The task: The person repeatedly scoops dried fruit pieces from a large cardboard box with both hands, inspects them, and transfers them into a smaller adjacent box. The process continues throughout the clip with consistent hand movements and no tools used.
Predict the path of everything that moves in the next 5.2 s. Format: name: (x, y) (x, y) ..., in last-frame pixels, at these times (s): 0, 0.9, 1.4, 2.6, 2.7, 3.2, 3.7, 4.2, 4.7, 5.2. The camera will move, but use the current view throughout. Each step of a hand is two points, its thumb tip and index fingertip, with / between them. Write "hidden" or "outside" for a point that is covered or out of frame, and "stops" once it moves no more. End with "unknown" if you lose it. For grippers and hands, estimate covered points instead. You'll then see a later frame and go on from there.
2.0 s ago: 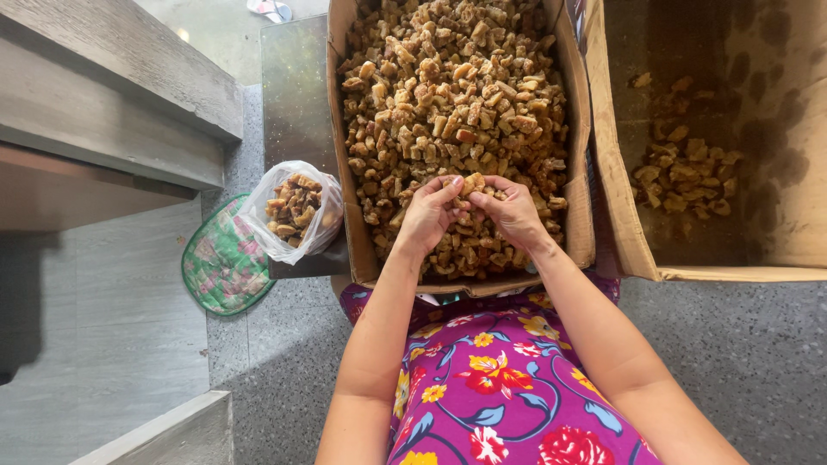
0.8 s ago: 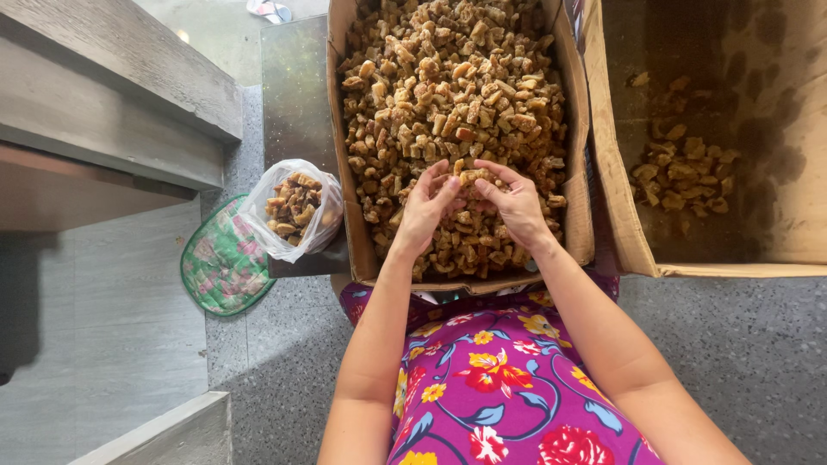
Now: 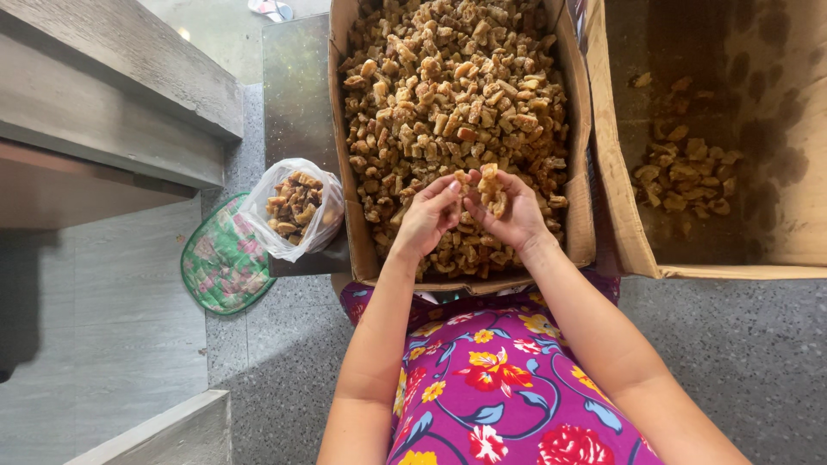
handful of dried fruit pieces: (488, 191) (479, 207) (477, 204) hidden hidden hidden hidden hidden hidden hidden
handful of dried fruit pieces: hidden hidden hidden (431, 207) (432, 197) (454, 194) (462, 196) (476, 202) (506, 205) (498, 206)
left hand: (458, 185)/(469, 178) (472, 180)/(475, 155) (436, 169)/(455, 169) (424, 209)/(420, 200) (419, 201)/(422, 189) (454, 204)/(448, 185) (432, 185)/(446, 178) (466, 203)/(470, 193) (412, 200)/(410, 176) (419, 188)/(421, 169)
right hand: (503, 173)/(484, 170) (488, 174)/(472, 189) (486, 183)/(471, 186) (527, 165)/(524, 155) (486, 183)/(477, 178) (471, 183)/(460, 179) (480, 188)/(465, 183) (489, 187)/(477, 189) (528, 172)/(507, 180) (499, 175)/(483, 172)

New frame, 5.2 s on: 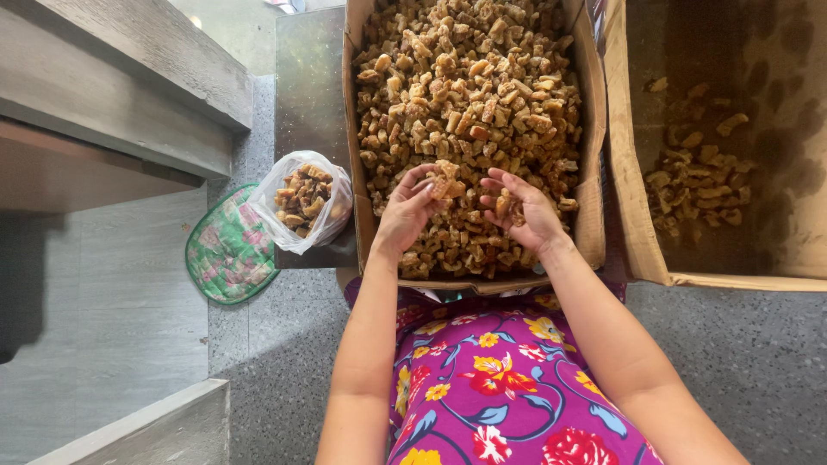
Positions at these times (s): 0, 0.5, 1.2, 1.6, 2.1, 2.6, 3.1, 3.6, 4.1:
handful of dried fruit pieces: (508, 207) (474, 189) (479, 189) (484, 192) (482, 197) (497, 203) (476, 198) (479, 208) (489, 202)
left hand: (430, 186)/(433, 167) (442, 172)/(453, 168) (442, 179)/(445, 172) (468, 186)/(466, 185) (478, 196)/(467, 175) (448, 177)/(460, 177) (450, 177)/(463, 181) (471, 185)/(469, 180) (474, 172)/(489, 166)
right hand: (511, 176)/(494, 172) (477, 190)/(472, 178) (499, 178)/(493, 176) (494, 184)/(491, 180) (491, 184)/(483, 185) (508, 182)/(497, 181) (475, 194)/(469, 189) (486, 181)/(472, 179) (511, 166)/(486, 171)

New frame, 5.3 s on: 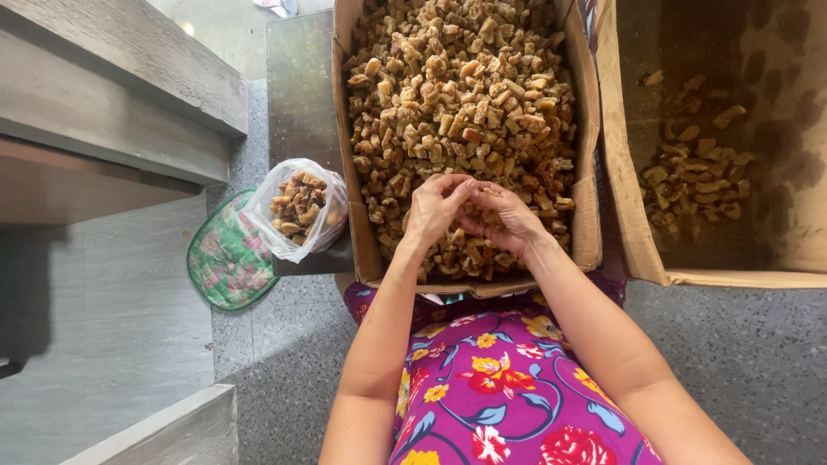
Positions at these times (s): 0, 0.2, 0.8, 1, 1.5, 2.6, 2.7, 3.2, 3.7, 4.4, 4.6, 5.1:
handful of dried fruit pieces: (481, 211) (478, 207) (479, 199) (478, 200) (488, 200) (493, 196) (497, 197) (735, 137) hidden hidden hidden hidden
left hand: (472, 182)/(467, 178) (454, 173)/(458, 182) (467, 192)/(463, 179) (461, 185)/(464, 179) (465, 190)/(465, 167) (416, 172)/(417, 193) (389, 172)/(399, 202) (391, 212)/(377, 191) (401, 204)/(382, 197) (434, 198)/(436, 173) (440, 211)/(436, 180) (453, 193)/(455, 187)
right hand: (474, 187)/(466, 185) (476, 194)/(468, 185) (483, 184)/(472, 179) (483, 187)/(473, 181) (511, 171)/(478, 170) (517, 166)/(486, 160) (517, 165)/(490, 162) (776, 92)/(768, 96) (553, 155)/(557, 148) (481, 175)/(467, 172) (482, 182)/(475, 168) (481, 180)/(470, 174)

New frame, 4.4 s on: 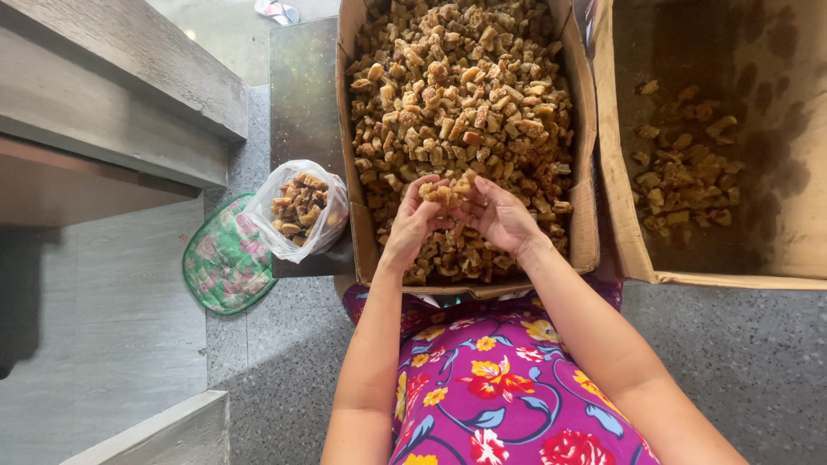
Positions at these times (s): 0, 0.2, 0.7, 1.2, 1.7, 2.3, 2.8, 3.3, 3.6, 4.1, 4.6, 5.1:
handful of dried fruit pieces: (450, 192) (455, 196) (458, 191) (468, 195) (457, 194) (468, 198) (485, 212) (476, 202) (483, 214) (482, 215) (476, 209) (558, 178)
left hand: (436, 202)/(437, 177) (441, 214)/(438, 184) (454, 197)/(457, 191) (434, 196)/(444, 191) (454, 199)/(458, 189) (458, 198)/(461, 197) (475, 197)/(477, 197) (433, 181)/(445, 167) (466, 213)/(467, 196) (465, 203)/(464, 180) (452, 188)/(453, 169) (448, 197)/(440, 176)
right hand: (482, 180)/(468, 177) (483, 187)/(476, 173) (482, 185)/(471, 179) (498, 182)/(482, 181) (471, 190)/(462, 185) (479, 194)/(470, 195) (504, 175)/(478, 186) (504, 174)/(486, 183) (492, 197)/(478, 191) (500, 192)/(482, 198) (492, 192)/(474, 191) (582, 152)/(560, 156)

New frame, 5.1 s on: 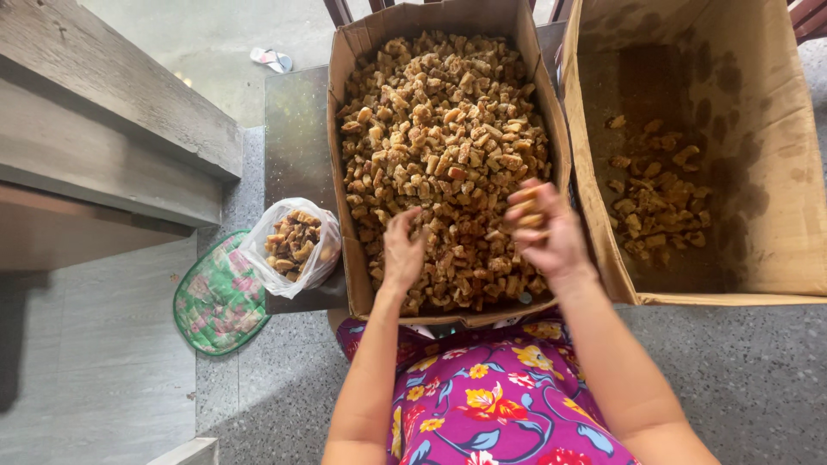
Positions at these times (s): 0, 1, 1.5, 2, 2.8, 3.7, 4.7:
handful of dried fruit pieces: hidden hidden (512, 197) (482, 207) (481, 218) (481, 204) (517, 211)
left hand: (429, 229)/(421, 209) (445, 212)/(421, 182) (418, 206)/(409, 191) (466, 209)/(464, 175) (445, 201)/(438, 178) (488, 251)/(505, 223) (431, 217)/(434, 196)
right hand: (550, 186)/(530, 190) (442, 179)/(451, 147) (515, 177)/(507, 170) (514, 184)/(480, 182) (497, 205)/(480, 178) (527, 188)/(483, 180) (539, 189)/(523, 183)

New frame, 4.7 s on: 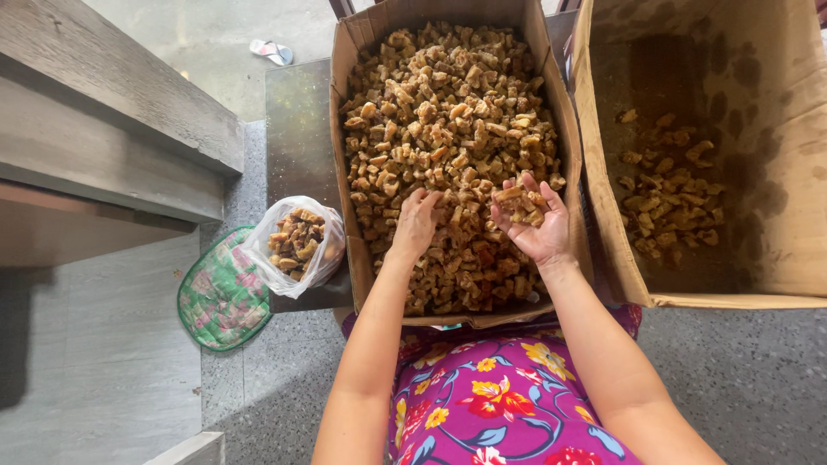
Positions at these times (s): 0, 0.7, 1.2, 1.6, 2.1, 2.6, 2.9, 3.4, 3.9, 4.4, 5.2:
handful of dried fruit pieces: (522, 205) (481, 210) (479, 215) (486, 217) (589, 172) hidden hidden hidden hidden hidden hidden
handful of dried fruit pieces: hidden hidden hidden hidden hidden hidden hidden (493, 210) (480, 217) (480, 216) (511, 218)
left hand: (435, 212)/(438, 190) (462, 204)/(462, 194) (442, 191)/(453, 189) (467, 206)/(459, 181) (427, 210)/(423, 197) (476, 223)/(469, 202) (444, 226)/(461, 207) (405, 193)/(416, 184) (474, 190)/(473, 175) (462, 182)/(471, 174) (433, 224)/(430, 198)
right hand: (544, 183)/(528, 177) (500, 176)/(468, 176) (499, 190)/(473, 193) (516, 187)/(479, 186) (600, 164)/(606, 148) (656, 155)/(697, 129) (479, 234)/(482, 187) (511, 187)/(488, 187) (513, 182)/(473, 185) (501, 188)/(473, 185) (534, 186)/(509, 189)

